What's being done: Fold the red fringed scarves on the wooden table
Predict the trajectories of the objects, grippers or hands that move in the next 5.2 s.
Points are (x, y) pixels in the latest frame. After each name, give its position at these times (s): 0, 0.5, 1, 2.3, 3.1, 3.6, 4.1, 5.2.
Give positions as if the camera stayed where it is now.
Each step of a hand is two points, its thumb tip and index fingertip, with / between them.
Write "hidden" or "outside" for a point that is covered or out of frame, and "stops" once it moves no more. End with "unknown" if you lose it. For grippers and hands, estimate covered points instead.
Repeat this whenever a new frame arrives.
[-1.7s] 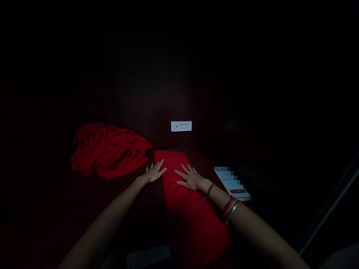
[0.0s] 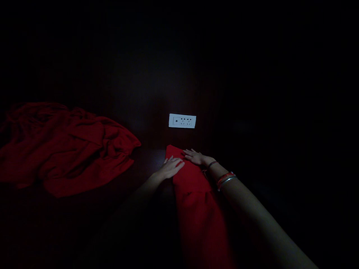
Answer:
folded red fringed scarf: (197, 205) (195, 201) (195, 195) (206, 221) (206, 221) (206, 221) (206, 221) (204, 227)
smartphone with lit screen: (254, 208) (254, 208) (254, 208) (254, 208) (249, 207) (161, 190) (154, 195) (157, 194)
left hand: (184, 163)/(183, 161) (183, 165)/(180, 162) (172, 162)/(170, 158) (179, 169)/(177, 158) (162, 182)/(159, 174) (115, 176)/(117, 171) (119, 177)/(122, 171) (185, 210)/(188, 198)
right hand: (185, 156)/(184, 152) (190, 165)/(188, 156) (172, 159)/(170, 153) (187, 173)/(188, 161) (231, 199)/(242, 175) (149, 190)/(168, 158) (158, 176)/(169, 161) (221, 199)/(216, 200)

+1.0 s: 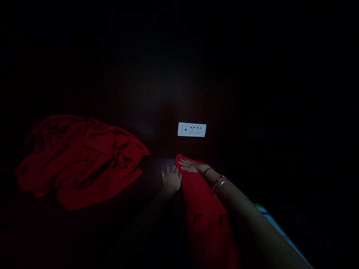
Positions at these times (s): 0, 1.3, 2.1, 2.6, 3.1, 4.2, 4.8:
folded red fringed scarf: (205, 212) (219, 247) (219, 247) (219, 247) (219, 247) (217, 255) (219, 258)
smartphone with lit screen: (278, 232) (278, 232) (274, 239) (169, 210) (162, 216) (165, 214) (165, 214)
left hand: (181, 173)/(178, 168) (188, 182)/(186, 170) (170, 198)/(166, 188) (122, 188)/(125, 182) (126, 190)/(129, 183) (195, 235)/(198, 219) (204, 233)/(205, 218)
right hand: (180, 169)/(178, 162) (197, 188)/(198, 173) (249, 224)/(261, 194) (156, 208)/(176, 170) (166, 192)/(177, 174) (237, 223)/(231, 223) (238, 230)/(227, 219)

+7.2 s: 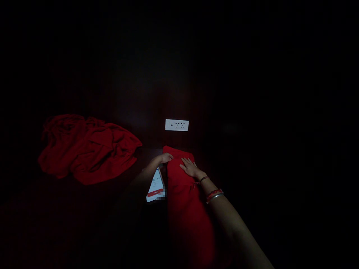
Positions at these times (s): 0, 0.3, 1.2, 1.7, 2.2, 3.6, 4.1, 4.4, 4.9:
folded red fringed scarf: (187, 200) (188, 200) (188, 204) (187, 204) (187, 204) (188, 206) (188, 206) (188, 206) (188, 209)
left hand: (173, 160)/(175, 161) (170, 164)/(173, 162) (175, 161)/(178, 159) (168, 165)/(177, 159) (172, 160)/(178, 157) (176, 175)/(178, 162) (174, 192)/(178, 173) (178, 198)/(180, 185) (177, 205)/(182, 196)
right hand: (180, 165)/(181, 158) (179, 169)/(178, 161) (174, 179)/(173, 169) (171, 186)/(166, 186) (170, 189)/(165, 189) (186, 174)/(191, 162) (187, 189)/(190, 169) (197, 192)/(194, 181) (201, 188)/(200, 189)

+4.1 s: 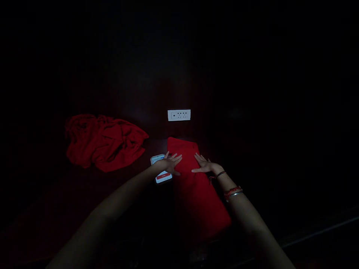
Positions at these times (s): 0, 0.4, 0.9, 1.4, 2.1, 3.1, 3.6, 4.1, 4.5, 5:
left hand: (180, 176)/(183, 159) (184, 181)/(186, 170) (183, 186)/(187, 179) (181, 181)/(181, 177) (186, 182)/(187, 176) (185, 179)/(181, 174) (180, 174)/(181, 169) (179, 152)/(179, 149) (175, 152)/(178, 151) (181, 153)/(184, 150)
right hand: (192, 172)/(194, 156) (202, 175)/(198, 166) (204, 172)/(204, 173) (199, 175)/(194, 171) (199, 178)/(195, 175) (200, 179)/(195, 175) (201, 178)/(198, 176) (179, 173)/(178, 172) (176, 176)/(177, 177) (187, 169)/(187, 161)

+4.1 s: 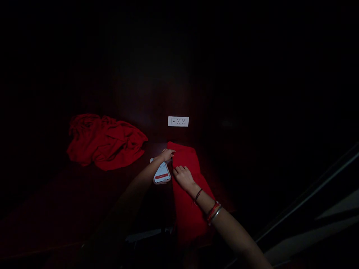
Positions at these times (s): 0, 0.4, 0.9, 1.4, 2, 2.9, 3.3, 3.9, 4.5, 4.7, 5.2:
folded red fringed scarf: (190, 191) (190, 189) (190, 188) (190, 189) (191, 192) (191, 193) (191, 191) (191, 193) (192, 191) (197, 190) (206, 187)
left hand: (176, 154)/(177, 152) (172, 154)/(175, 154) (179, 156)/(181, 153) (180, 169)/(180, 159) (179, 183)/(182, 177) (182, 190)/(184, 183) (185, 184)/(188, 175) (184, 179)/(184, 174) (186, 171)/(180, 159) (192, 169)/(186, 157) (200, 167)/(193, 157)
right hand: (176, 173)/(175, 173) (173, 176)/(174, 178) (184, 170)/(184, 163) (187, 180)/(190, 169) (196, 184)/(196, 173) (204, 179)/(200, 174) (197, 179)/(191, 173) (198, 174)/(195, 169) (189, 169)/(191, 161) unknown

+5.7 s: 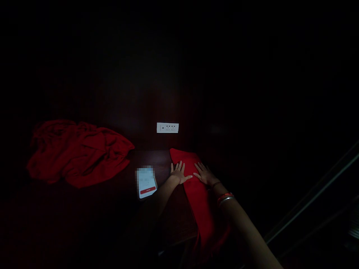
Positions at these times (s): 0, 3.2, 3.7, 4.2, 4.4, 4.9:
left hand: (191, 175)/(183, 164) (181, 162)/(180, 161) unknown
right hand: (193, 174)/(195, 164) (184, 192)/(182, 183) (185, 193)/(181, 184) (197, 184)/(196, 175) (192, 182)/(192, 172) (137, 201)/(153, 175)

